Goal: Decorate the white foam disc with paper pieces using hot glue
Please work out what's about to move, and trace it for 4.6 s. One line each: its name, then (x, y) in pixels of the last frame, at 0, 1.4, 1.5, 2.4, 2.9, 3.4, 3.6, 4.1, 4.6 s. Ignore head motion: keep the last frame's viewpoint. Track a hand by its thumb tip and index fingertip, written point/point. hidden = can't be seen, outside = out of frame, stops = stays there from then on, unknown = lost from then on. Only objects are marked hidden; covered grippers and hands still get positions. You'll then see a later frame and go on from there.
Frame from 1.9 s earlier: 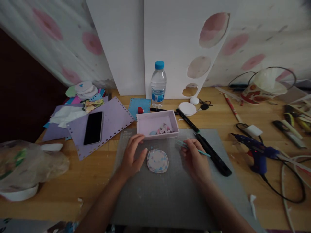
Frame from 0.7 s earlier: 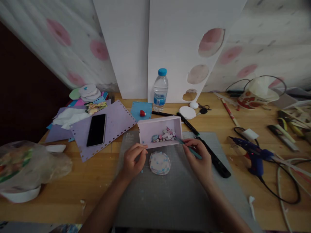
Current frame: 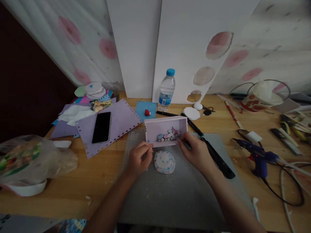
pale pink open box: (166, 131) (166, 131) (166, 131) (165, 130) (165, 128) stops
decorated white foam disc: (165, 162) (165, 162) (165, 162) (165, 162) (165, 162) (165, 162) (165, 162) (165, 162) (172, 166)
teal tweezers: (185, 142) (193, 138) (192, 142) (189, 145) (185, 148) (169, 149) (163, 148) (173, 144) (192, 148)
left hand: (151, 149)/(153, 154) (151, 148)/(154, 153) (151, 149)/(154, 153) (149, 147)/(153, 141) (143, 144)/(150, 138) (145, 144)/(146, 131) (144, 143)/(146, 131) (143, 145)/(146, 140) (160, 159)/(166, 160)
right hand: (179, 141)/(181, 143) (189, 138)/(187, 136) (186, 141)/(184, 140) (185, 145)/(183, 144) (186, 150)/(181, 146) (165, 150)/(163, 151) (161, 148)/(159, 150) (169, 144)/(167, 146) (184, 146)/(183, 147)

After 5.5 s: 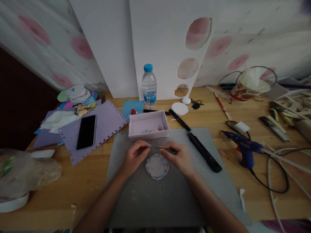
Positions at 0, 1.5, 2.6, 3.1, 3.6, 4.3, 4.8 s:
teal tweezers: (165, 150) (167, 149) hidden (137, 159) (142, 160) (143, 163) (144, 164)
blue hot glue gun: (244, 144) (244, 144) (244, 144) (244, 144) (218, 144) (179, 143) (177, 144)
left hand: (148, 149)/(150, 147) (147, 147)/(150, 148) (139, 146)/(142, 154) (138, 144)/(140, 155) (145, 148)/(146, 159) (149, 152)/(147, 163) (149, 153)/(147, 164)
right hand: (159, 150)/(159, 151) (163, 149)/(161, 149) (143, 164)/(136, 156) unknown

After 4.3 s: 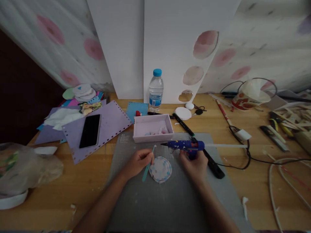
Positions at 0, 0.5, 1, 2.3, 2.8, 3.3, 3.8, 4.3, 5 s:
teal tweezers: (148, 165) (149, 166) (149, 166) (149, 166) (150, 167) (149, 168) (146, 165) (156, 159) (177, 146)
blue hot glue gun: (186, 146) (184, 147) (182, 148) (179, 149) (228, 148) (235, 149) stops
left hand: (154, 153)/(152, 165) (155, 155)/(152, 166) (155, 155)/(152, 166) (155, 156)/(152, 167) (154, 157)/(152, 168) (153, 156)/(152, 168) (147, 151)/(149, 161) (147, 149)/(148, 162) (164, 176)/(161, 159)
right hand: (182, 150)/(186, 149) (182, 151)/(184, 151) (181, 152)/(183, 152) (181, 152)/(183, 148) (221, 152)/(227, 152) (227, 162)/(237, 163) (160, 173)/(153, 166) (159, 158)/(153, 158) (174, 147)/(175, 146)

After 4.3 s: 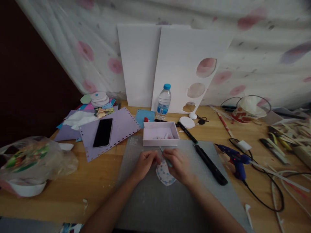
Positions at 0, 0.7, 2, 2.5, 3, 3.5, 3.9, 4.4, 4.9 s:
teal tweezers: (165, 159) (183, 148) (179, 151) (179, 151) (181, 149) (180, 150) stops
left hand: (156, 150)/(156, 163) (171, 176)/(168, 160) (171, 171)/(166, 158) stops
right hand: (168, 157)/(163, 157) (181, 149)/(181, 148) (178, 150)/(178, 149) (179, 150)/(179, 149) (181, 149)/(181, 148) (180, 150)/(180, 148) stops

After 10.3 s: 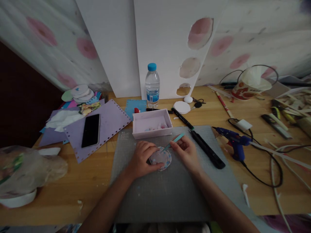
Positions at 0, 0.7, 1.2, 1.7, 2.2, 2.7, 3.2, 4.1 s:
teal tweezers: (172, 143) (173, 142) (178, 137) (172, 143) (170, 146) (167, 148) (166, 149) (185, 140)
left hand: (164, 164)/(160, 150) (164, 164)/(160, 150) (165, 168)/(160, 152) (152, 147)/(155, 148) (152, 149)/(154, 149) (149, 147)/(152, 148) (148, 146)/(151, 149) (139, 145)/(140, 152)
right hand: (170, 141)/(174, 144) (171, 141)/(175, 144) (176, 139)/(177, 136) (169, 144)/(171, 143) (167, 148)/(168, 146) (165, 149)/(166, 148) (165, 150)/(170, 156) (187, 136)/(194, 148)

